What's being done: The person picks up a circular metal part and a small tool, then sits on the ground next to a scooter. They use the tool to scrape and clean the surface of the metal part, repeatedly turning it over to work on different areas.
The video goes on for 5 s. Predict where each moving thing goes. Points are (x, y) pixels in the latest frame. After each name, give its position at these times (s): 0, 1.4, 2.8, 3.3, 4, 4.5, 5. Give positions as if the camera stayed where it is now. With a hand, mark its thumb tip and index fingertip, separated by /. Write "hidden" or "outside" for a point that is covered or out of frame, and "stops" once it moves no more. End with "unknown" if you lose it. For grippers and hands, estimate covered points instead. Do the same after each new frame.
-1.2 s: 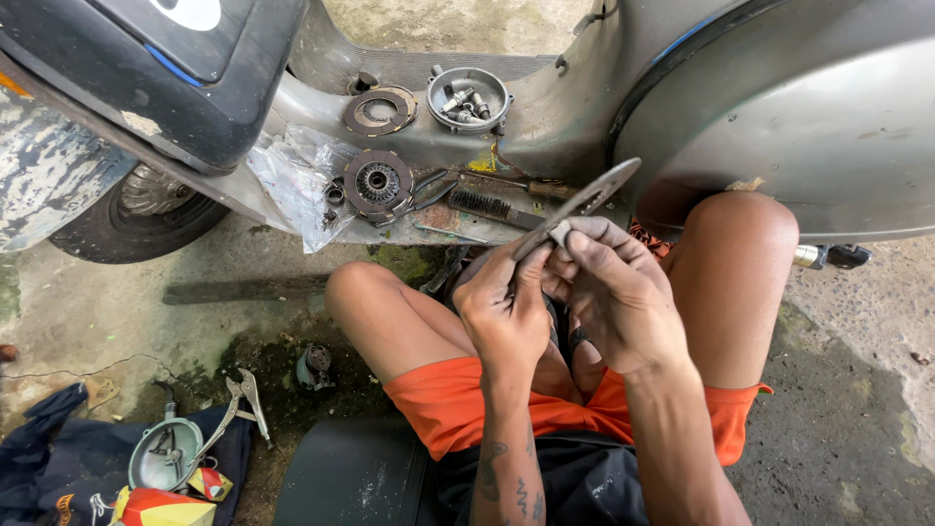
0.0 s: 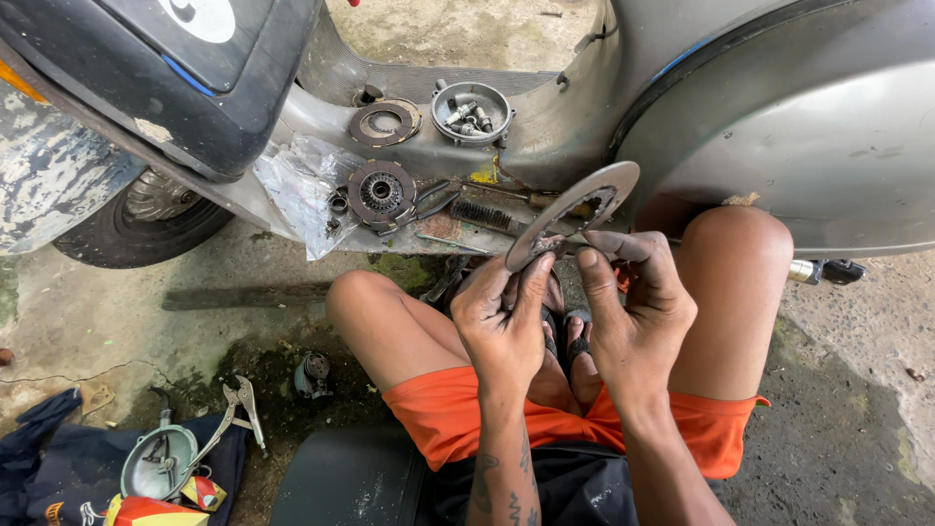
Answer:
toothed metal clutch ring plate: (573, 216) (568, 226) (568, 226) (579, 229) (551, 217) (556, 219) (578, 231)
small grey abrasive scraping piece: (574, 243) (554, 248) (602, 246) (562, 250) (564, 245) (593, 235) (560, 249)
left hand: (544, 257)/(543, 252) (538, 256)/(539, 252) (540, 268)/(535, 265) (546, 261)/(546, 260) (533, 251)/(527, 241) (550, 273)/(545, 259) (546, 260)/(544, 255)
right hand: (586, 252)/(593, 243) (558, 249)/(565, 238) (616, 253)/(622, 248) (573, 259)/(579, 256) (577, 246)/(570, 240) (603, 242)/(605, 238) (570, 258)/(576, 251)

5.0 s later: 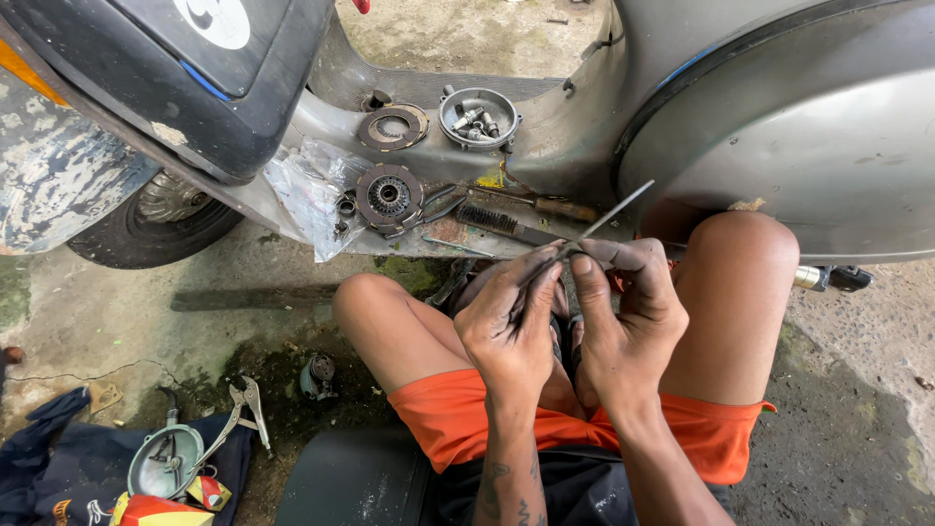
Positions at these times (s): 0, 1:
right hand: (581, 258)/(588, 251) (565, 253)/(568, 252)

